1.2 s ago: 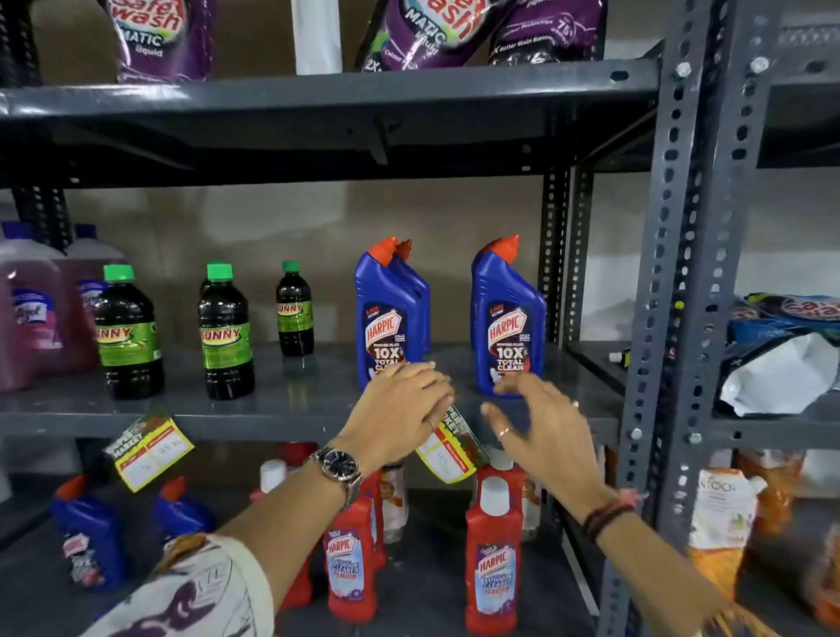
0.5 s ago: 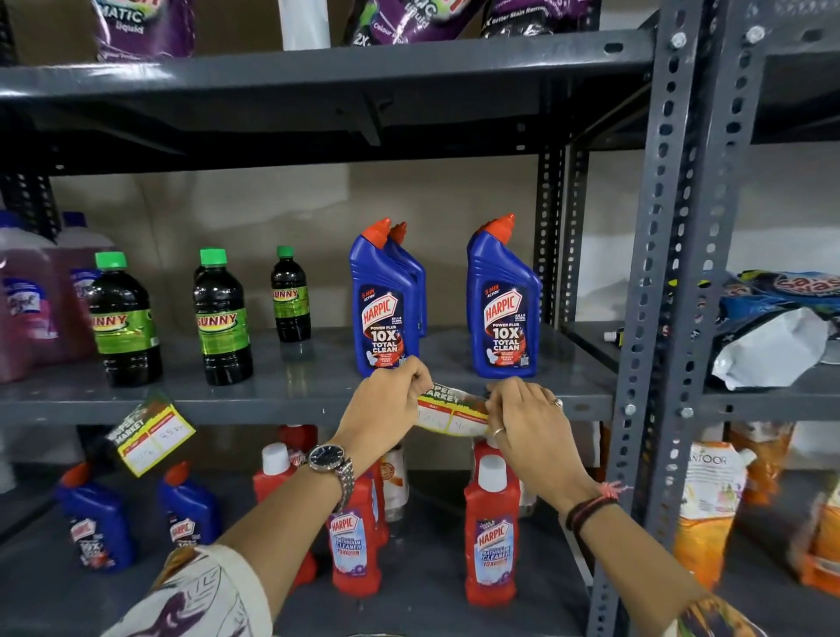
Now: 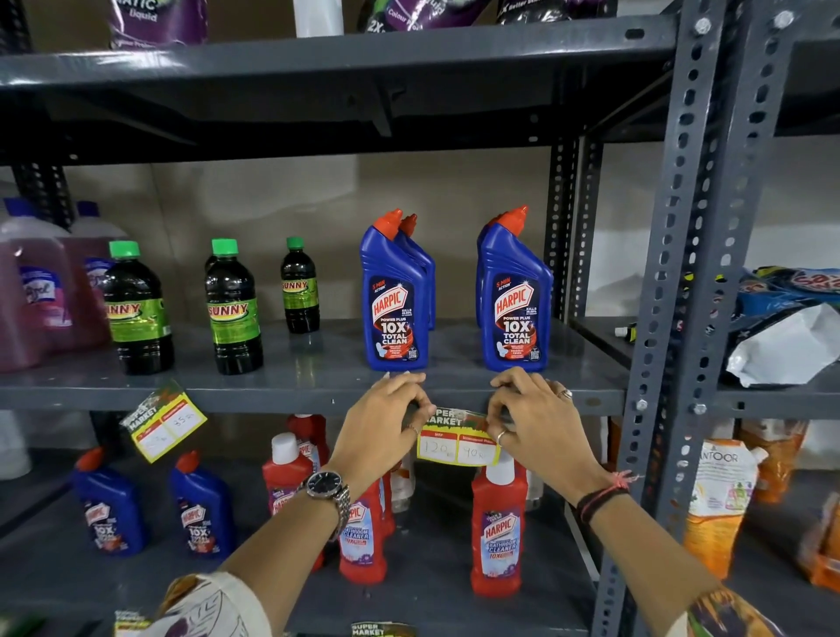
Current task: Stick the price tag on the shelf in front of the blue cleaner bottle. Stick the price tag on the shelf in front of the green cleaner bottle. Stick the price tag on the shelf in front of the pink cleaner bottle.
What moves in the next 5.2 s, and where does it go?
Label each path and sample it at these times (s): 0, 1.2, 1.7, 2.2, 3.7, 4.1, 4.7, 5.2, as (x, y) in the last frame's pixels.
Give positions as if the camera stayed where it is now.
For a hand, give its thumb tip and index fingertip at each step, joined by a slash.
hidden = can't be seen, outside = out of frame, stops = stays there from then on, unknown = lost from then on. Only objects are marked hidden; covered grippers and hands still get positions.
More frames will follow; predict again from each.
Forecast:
yellow supermarket price tag: (457, 437) (462, 420) (461, 422) (461, 422) (461, 422) (461, 422) hidden hidden
yellow supermarket price tag: (163, 422) (163, 422) (163, 422) (134, 423) (150, 419) (154, 418) stops
left hand: (433, 407)/(427, 407) (404, 399)/(399, 388) (159, 390)/(161, 379) (114, 423)/(121, 421) (134, 392)/(118, 388) (133, 397)/(101, 390) outside outside
right hand: (487, 422)/(491, 413) (506, 397)/(503, 384) (333, 382)/(330, 372) (160, 393)/(166, 376) (163, 391)/(191, 379) (189, 392)/(186, 382) (3, 402)/(2, 387) outside

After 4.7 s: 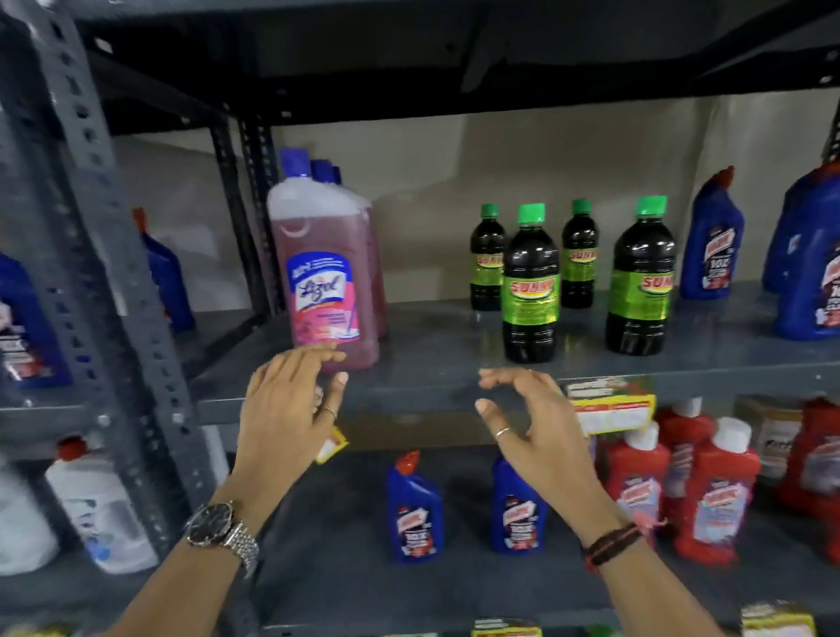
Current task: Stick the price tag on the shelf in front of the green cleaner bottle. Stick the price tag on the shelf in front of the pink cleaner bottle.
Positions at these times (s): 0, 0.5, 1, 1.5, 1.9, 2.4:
yellow supermarket price tag: (327, 441) (302, 422) (319, 439) (317, 426) stops
left hand: (337, 378)/(333, 365) (296, 383)/(294, 381) (282, 414)/(281, 415) (285, 405)/(275, 407) (305, 400)/(277, 381) (283, 405)/(280, 381)
right hand: (482, 405)/(482, 387) (350, 440)/(355, 433) (362, 415)/(365, 416) (361, 404)/(367, 409) (329, 398)/(369, 381) (369, 397)/(374, 381)

